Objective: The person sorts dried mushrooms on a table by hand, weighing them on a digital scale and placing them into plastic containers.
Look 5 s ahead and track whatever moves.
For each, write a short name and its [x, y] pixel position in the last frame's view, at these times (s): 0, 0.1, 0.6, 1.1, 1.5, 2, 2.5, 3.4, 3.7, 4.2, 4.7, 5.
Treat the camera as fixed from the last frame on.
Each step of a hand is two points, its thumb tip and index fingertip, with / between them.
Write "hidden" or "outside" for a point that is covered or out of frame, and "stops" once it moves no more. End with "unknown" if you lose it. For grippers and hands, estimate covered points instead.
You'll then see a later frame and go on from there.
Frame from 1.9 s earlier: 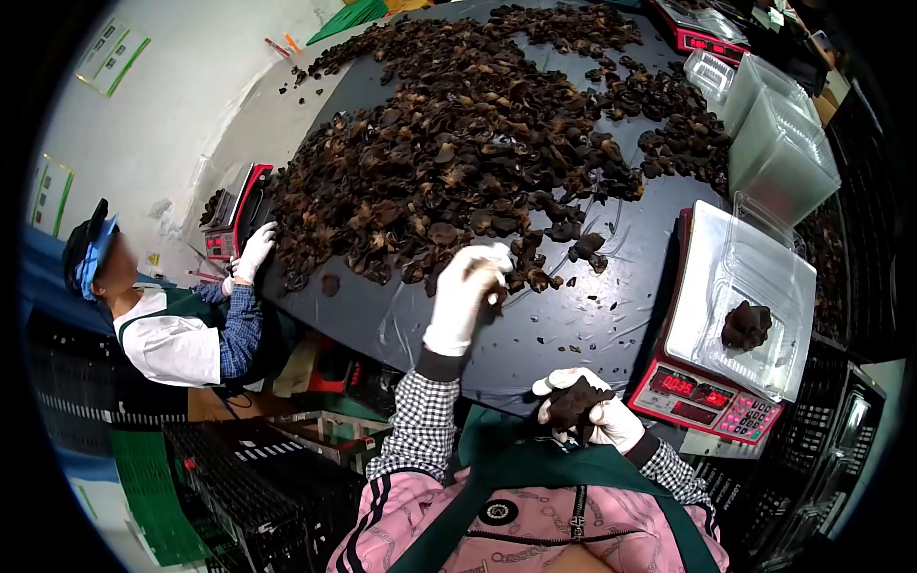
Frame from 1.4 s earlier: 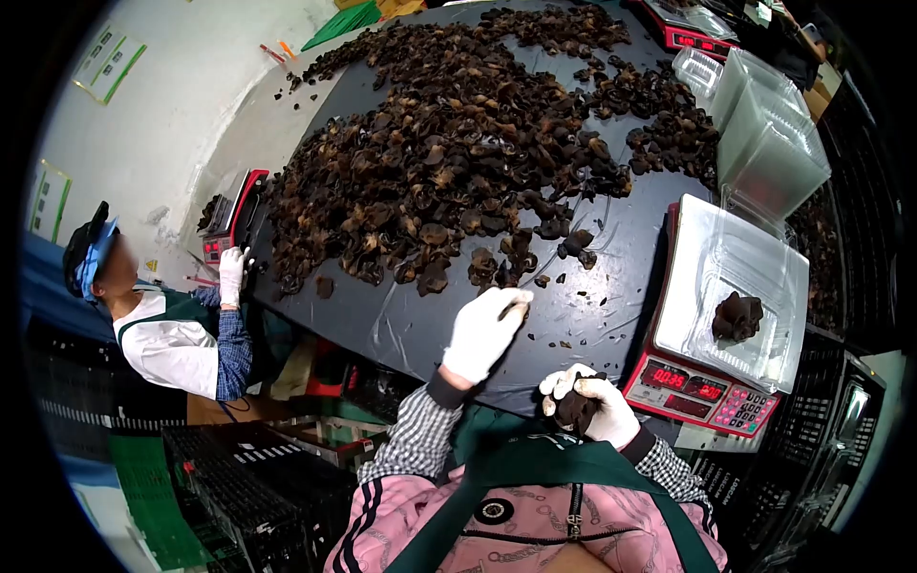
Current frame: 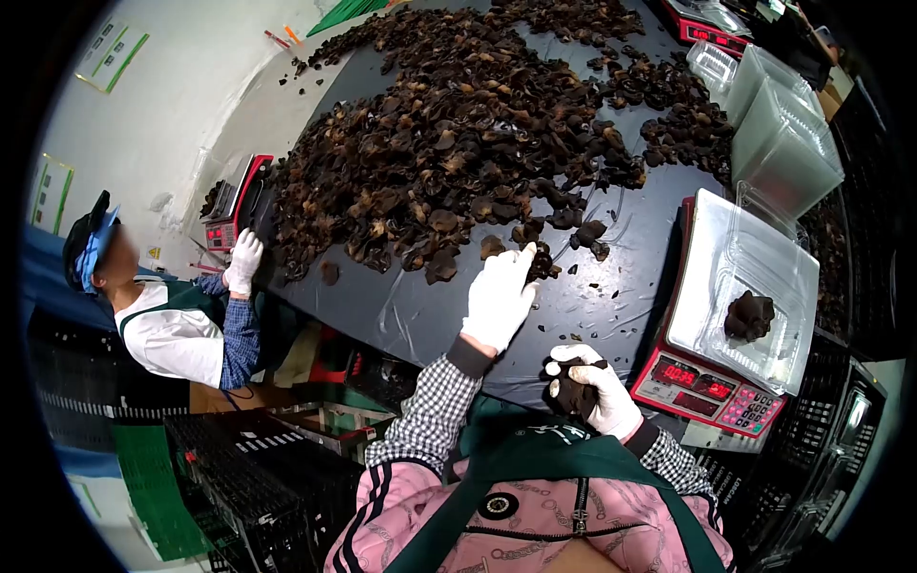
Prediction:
handful of dark mushrooms: [575, 390] [581, 386] [573, 378] [574, 380] [664, 389] [784, 331] [779, 335] hidden hidden hidden hidden hidden
small bunch of dark mushrooms: hidden hidden hidden hidden hidden hidden hidden hidden hidden [610, 260] [624, 296] [599, 371]
left hand: [532, 278]/[532, 255] [530, 276]/[532, 260] [562, 328]/[564, 311] [459, 276]/[454, 262] [514, 275]/[521, 251] [770, 343]/[788, 304] [747, 346]/[769, 317] [638, 174]/[635, 149] [647, 200]/[636, 165] [585, 335]/[600, 310] [628, 303]/[639, 279] [612, 277]/[621, 256]
right hand: [574, 373]/[557, 347] [578, 370]/[564, 339] [573, 366]/[569, 323] [575, 362]/[564, 348] [671, 377]/[660, 345] [768, 348]/[790, 307] [807, 381]/[827, 362] [729, 500]/[787, 454] [663, 430]/[694, 432] [585, 384]/[584, 405] [617, 344]/[575, 347] [610, 347]/[585, 355]

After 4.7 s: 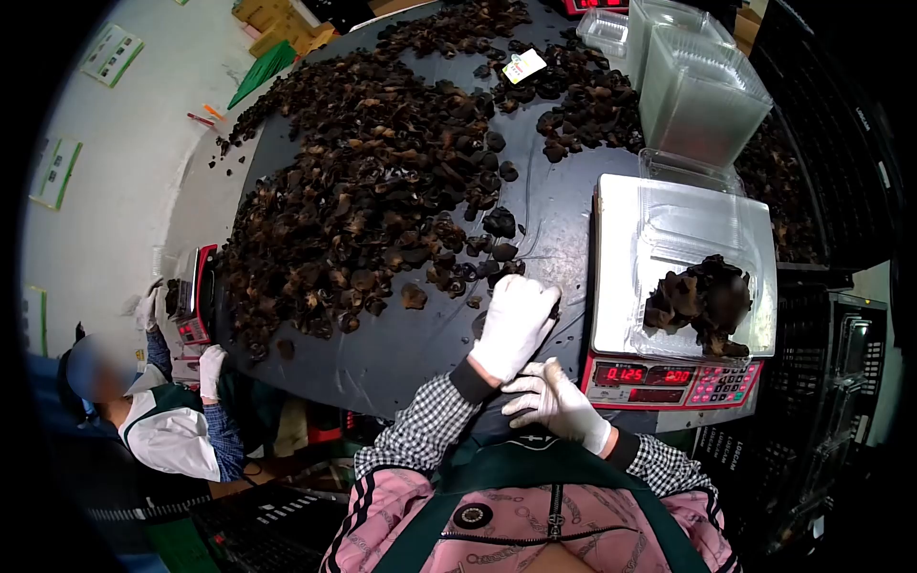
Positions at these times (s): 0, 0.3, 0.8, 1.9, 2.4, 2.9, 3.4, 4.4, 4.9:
small bunch of dark mushrooms: [550, 307] [536, 391] [599, 402] hidden hidden hidden hidden hidden hidden
small bunch of dark mushrooms: hidden hidden hidden [494, 256] [533, 394] [530, 403] [521, 425] hidden hidden
left hand: [554, 314]/[558, 288] [522, 298]/[527, 274] [591, 260]/[599, 219] [493, 257]/[506, 245] [515, 388]/[533, 378] [509, 380]/[518, 356] [442, 267]/[446, 254] [664, 297]/[696, 271] [696, 325]/[716, 301]
right hand: [551, 358]/[511, 370] [538, 367]/[515, 380] [593, 419]/[588, 385] [619, 406]/[610, 387] [554, 364]/[519, 356] [551, 362]/[513, 372] [519, 405]/[509, 411] [704, 318]/[736, 263] [746, 332]/[764, 297]

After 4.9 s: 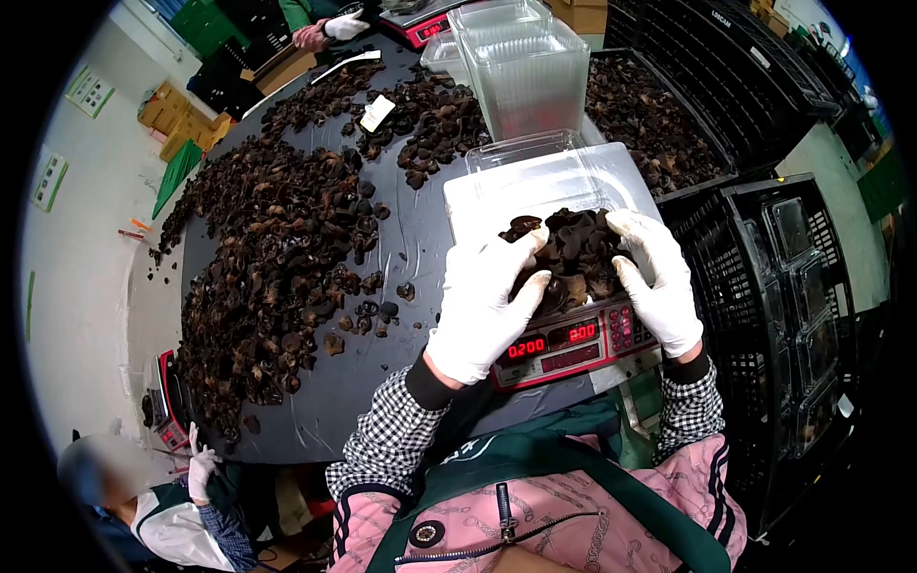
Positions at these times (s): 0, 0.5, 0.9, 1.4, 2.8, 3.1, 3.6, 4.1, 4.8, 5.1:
clear plastic clamshell container: [565, 238] [565, 238] [565, 238] [565, 238] [565, 238] [560, 242] [570, 253] [571, 251] [583, 271] [714, 292]
left hand: [541, 274]/[547, 244] [553, 293]/[560, 273] [410, 296]/[409, 285] [454, 294]/[457, 279] [464, 151]/[450, 150] [457, 133]/[452, 130] [511, 291]/[513, 272] [509, 317]/[480, 259] [545, 348]/[520, 280] [637, 399]/[635, 321]
right hand: [619, 262]/[618, 221] [610, 276]/[617, 220] [660, 247]/[669, 211] [658, 262]/[659, 234] [671, 283]/[671, 256] [665, 282]/[666, 256] [698, 276]/[667, 248] [640, 277]/[633, 275] [661, 318]/[639, 297] [782, 332]/[771, 301]

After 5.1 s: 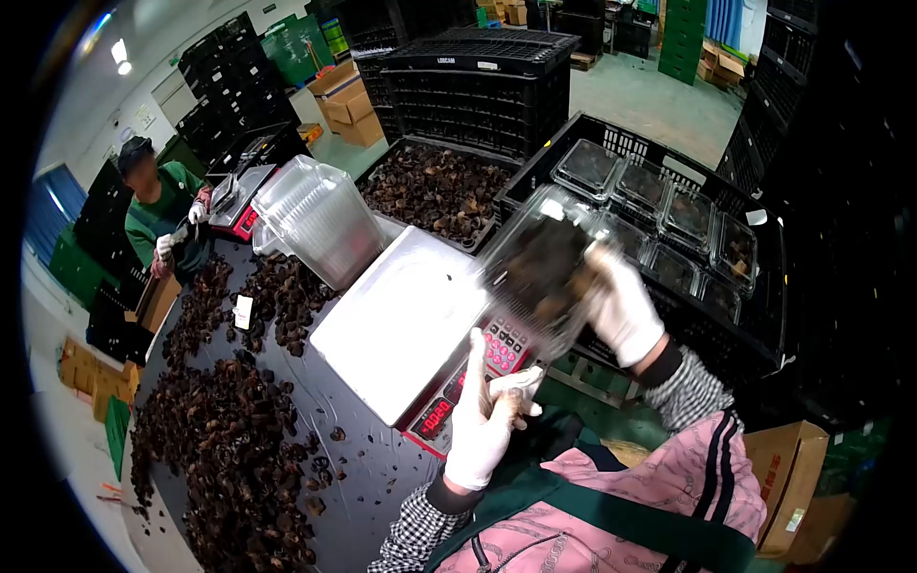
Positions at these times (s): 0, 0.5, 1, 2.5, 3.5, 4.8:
clear plastic clamshell container: [542, 269] [578, 205] hidden hidden hidden hidden
left hand: [514, 386]/[473, 340] [418, 404]/[407, 379] [395, 453]/[396, 435] [317, 444]/[311, 437] [292, 464]/[276, 467] [387, 505]/[374, 496]
right hand: [592, 246]/[570, 236] [598, 188]/[593, 199] [482, 159]/[477, 149] [424, 373]/[385, 370] [360, 466]/[345, 463] [421, 519]/[421, 518]

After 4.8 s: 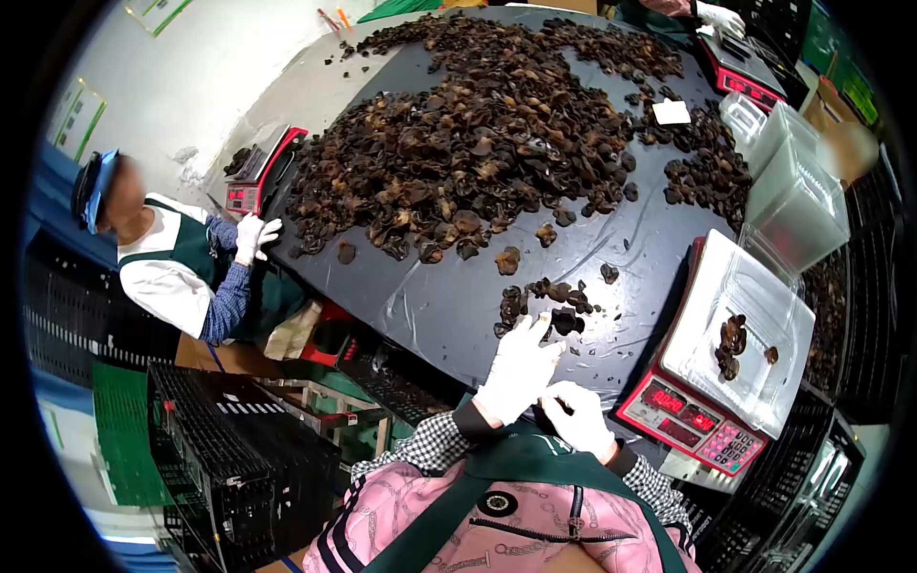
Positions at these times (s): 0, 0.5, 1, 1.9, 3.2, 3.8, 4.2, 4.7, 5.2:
left hand: [551, 358]/[559, 341] [510, 264]/[512, 248] [425, 338]/[421, 324] [584, 357]/[594, 334] [502, 364]/[512, 352] stops
right hand: [543, 400]/[541, 397] [545, 397]/[538, 396] [540, 392]/[533, 391] [602, 362]/[576, 345] [577, 363]/[550, 376] [564, 370]/[540, 382] [565, 371]/[541, 382] [561, 370]/[540, 378] [556, 373]/[538, 378]

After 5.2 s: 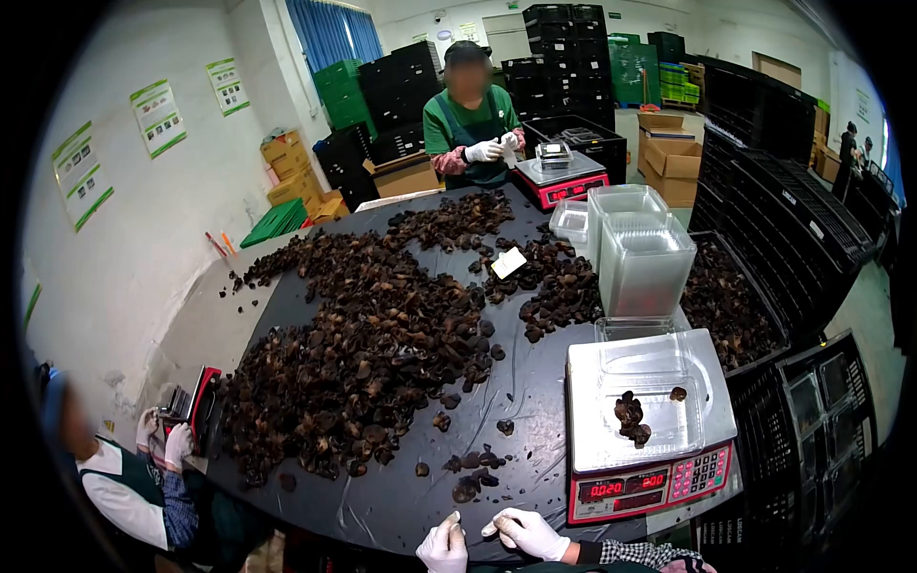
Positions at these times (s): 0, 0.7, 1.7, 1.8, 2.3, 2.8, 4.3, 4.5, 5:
handful of dark mushrooms: [471, 483] [471, 483] [471, 483] [471, 483] [471, 483] [535, 534] [525, 528] stops
left hand: [452, 528]/[455, 515] [455, 527]/[455, 515] [456, 525]/[455, 514] [456, 524]/[456, 515] [457, 524]/[454, 510] [467, 480]/[471, 465] [487, 509]/[489, 491] [463, 472]/[470, 450] [525, 515]/[528, 490]
right hand: [495, 519]/[485, 529] [496, 520]/[484, 531] [494, 522]/[483, 528] [494, 522]/[483, 528] [506, 512]/[492, 525] [520, 516]/[498, 506] [512, 507]/[497, 501] [514, 510]/[505, 512] [528, 493]/[503, 506]

